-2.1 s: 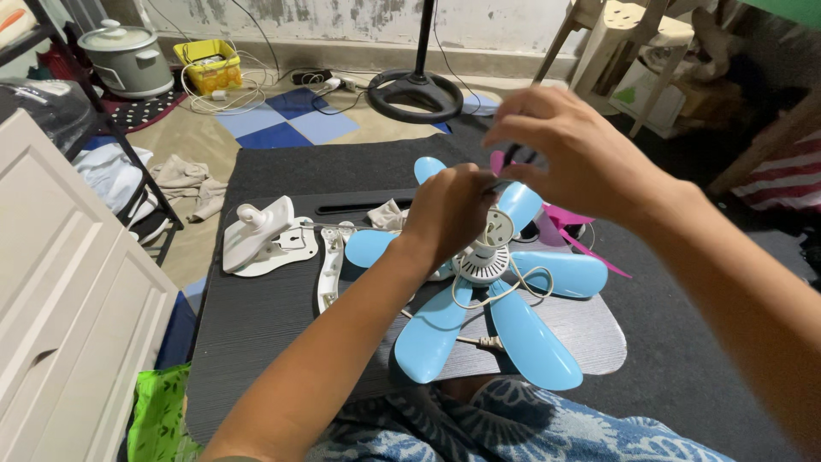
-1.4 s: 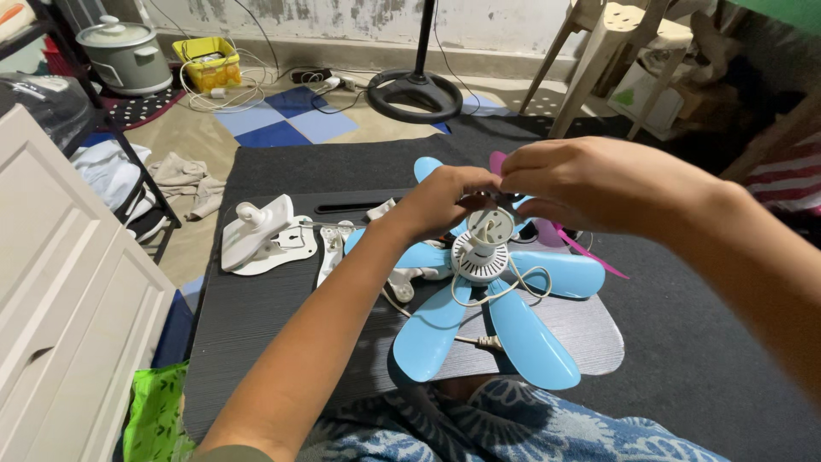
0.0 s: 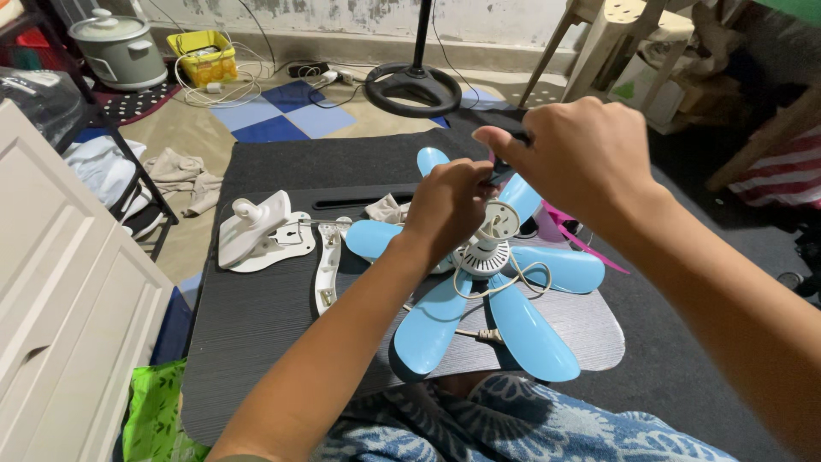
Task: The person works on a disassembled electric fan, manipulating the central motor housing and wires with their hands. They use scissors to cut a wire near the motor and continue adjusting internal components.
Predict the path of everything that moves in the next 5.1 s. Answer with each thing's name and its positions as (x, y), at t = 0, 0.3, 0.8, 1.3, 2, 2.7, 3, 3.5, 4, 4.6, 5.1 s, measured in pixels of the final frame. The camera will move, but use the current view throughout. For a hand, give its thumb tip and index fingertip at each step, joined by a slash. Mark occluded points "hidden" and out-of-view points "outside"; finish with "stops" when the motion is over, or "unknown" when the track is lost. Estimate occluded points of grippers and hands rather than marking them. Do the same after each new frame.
black-handled scissors: (500, 167) (503, 174) (509, 183) (498, 206) (493, 178) (493, 187) (494, 178) (487, 188) (486, 164) (503, 182) (488, 177)
left hand: (482, 186)/(489, 184) (477, 192)/(493, 182) (494, 197)/(500, 182) (492, 204)/(503, 204) (492, 189)/(497, 188) (492, 197)/(501, 187) (486, 198)/(500, 180) (492, 203)/(483, 195) (490, 191)/(485, 189) (510, 196)/(508, 178) (491, 193)/(493, 185)
right hand: (486, 144)/(548, 163) (515, 167)/(482, 142) (521, 178)/(498, 149) (473, 167)/(511, 175) (490, 167)/(495, 137) (470, 165)/(500, 156) (494, 184)/(459, 146) (469, 163)/(433, 137) (463, 159)/(505, 160) (516, 171)/(512, 157) (459, 166)/(504, 162)

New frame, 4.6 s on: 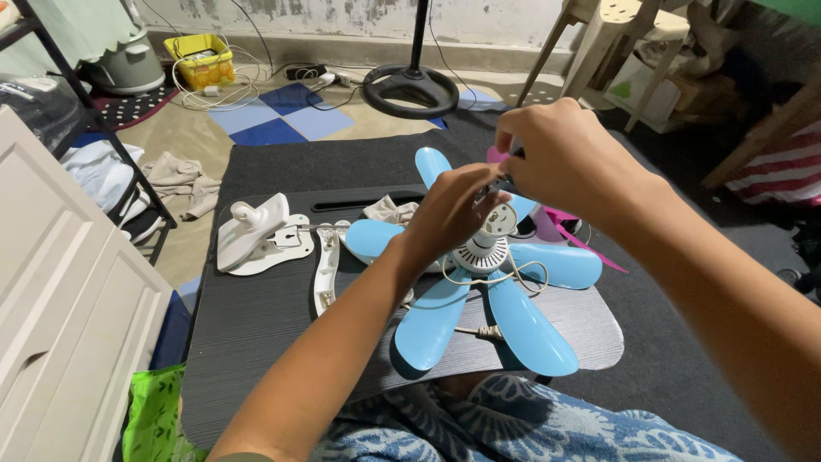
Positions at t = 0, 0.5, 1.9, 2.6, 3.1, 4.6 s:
black-handled scissors: (503, 180) (489, 175) (492, 173) (497, 171) (490, 179) (163, 212)
left hand: (510, 194)/(508, 176) (491, 191)/(494, 184) (490, 184)/(488, 179) (493, 190)/(500, 175) (501, 190)/(501, 181) (183, 199)/(189, 209)
right hand: (516, 169)/(512, 155) (459, 164)/(504, 160) (477, 146)/(538, 166) (471, 159)/(522, 167) (488, 160)/(485, 151) (584, 263)/(588, 286)

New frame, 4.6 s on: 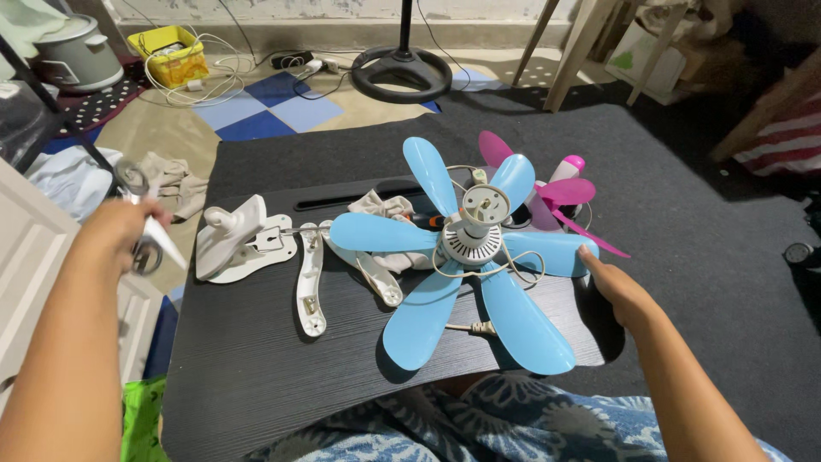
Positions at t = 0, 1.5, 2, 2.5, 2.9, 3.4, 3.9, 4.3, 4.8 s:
black-handled scissors: (141, 218) (507, 171) (536, 168) (617, 121) outside outside outside outside outside
blue-bladed fan with white motor: (472, 240) (794, 310) (819, 295) (773, 271) stops
dark wood-grain lap table: (389, 299) (639, 286) (668, 270) (691, 211) stops
left hand: (161, 203)/(169, 212) (519, 163)/(516, 174) (546, 156)/(545, 169) (629, 129)/(623, 154) outside outside (819, 220)/outside outside outside
right hand: (585, 249)/(591, 271) outside outside outside outside outside outside outside outside

